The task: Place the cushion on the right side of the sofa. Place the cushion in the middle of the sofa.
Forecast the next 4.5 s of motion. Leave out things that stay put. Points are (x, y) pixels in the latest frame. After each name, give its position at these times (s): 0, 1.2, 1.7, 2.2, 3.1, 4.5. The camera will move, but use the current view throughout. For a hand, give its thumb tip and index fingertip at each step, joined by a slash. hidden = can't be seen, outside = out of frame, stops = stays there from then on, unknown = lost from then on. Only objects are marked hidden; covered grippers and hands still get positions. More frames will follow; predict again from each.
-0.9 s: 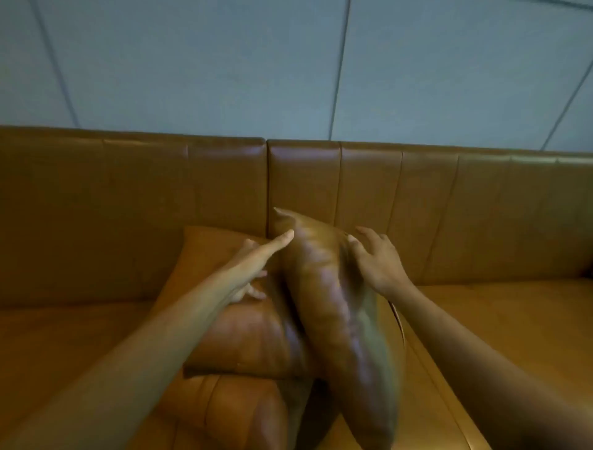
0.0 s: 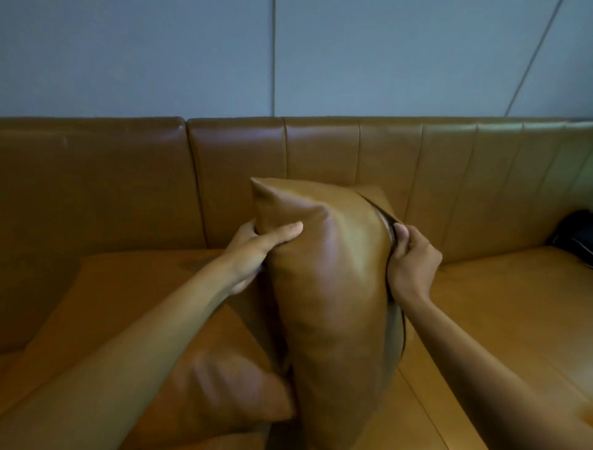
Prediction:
dark brown leather cushion: (334, 302) (350, 265) stops
tan leather cushion: (158, 343) (158, 343) (152, 351) (14, 382) outside outside
left hand: (302, 230)/(297, 218) (296, 282)/(281, 255) (241, 312)/(242, 315) (110, 394)/(106, 371) outside outside
right hand: (405, 224)/(388, 233) (347, 303)/(364, 292) unknown

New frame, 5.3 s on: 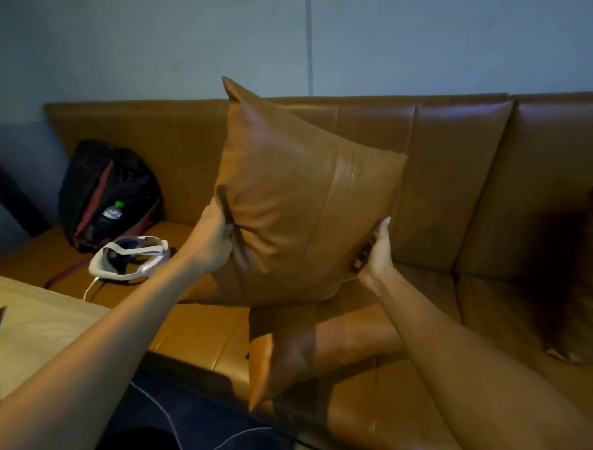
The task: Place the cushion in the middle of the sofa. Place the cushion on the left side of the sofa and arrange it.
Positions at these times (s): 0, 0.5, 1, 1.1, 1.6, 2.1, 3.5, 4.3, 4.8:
tan leather cushion: (298, 204) (447, 176) (545, 218) (531, 225) (489, 255) (481, 247) stops
tan leather cushion: (310, 339) (310, 339) (310, 339) (310, 339) (310, 339) (310, 339) (312, 311) (315, 306) (322, 228)
left hand: (233, 223)/(231, 182) (415, 199)/(352, 167) (501, 216)/(439, 190) (487, 223)/(431, 200) (451, 242)/(420, 234) (447, 231)/(408, 230) (349, 277)/(318, 256) (344, 288)/(311, 262) (328, 224)/(274, 219)
right hand: (385, 216)/(358, 226) outside/(540, 174) outside outside (552, 263)/(562, 265) (524, 245)/(546, 255) (354, 266)/(371, 278) (355, 273)/(366, 281) (312, 198)/(324, 195)

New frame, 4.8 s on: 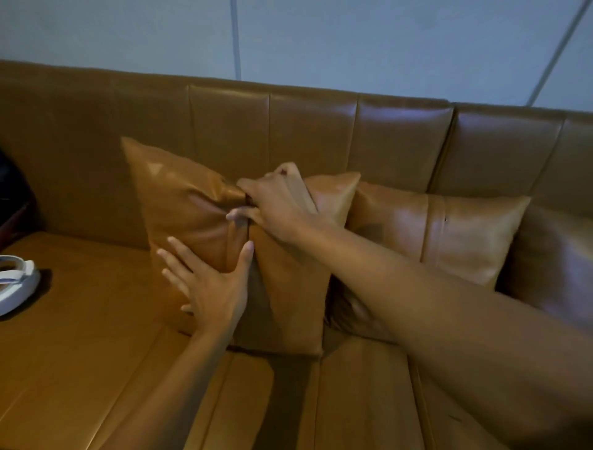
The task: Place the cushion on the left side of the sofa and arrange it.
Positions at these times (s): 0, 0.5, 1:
tan leather cushion: (243, 251) (265, 244) (268, 245)
left hand: (252, 244)/(175, 237) (277, 226)/(209, 211) (304, 279)/(245, 246)
right hand: (227, 209)/(245, 205) (260, 196)/(276, 195) (266, 207)/(279, 182)

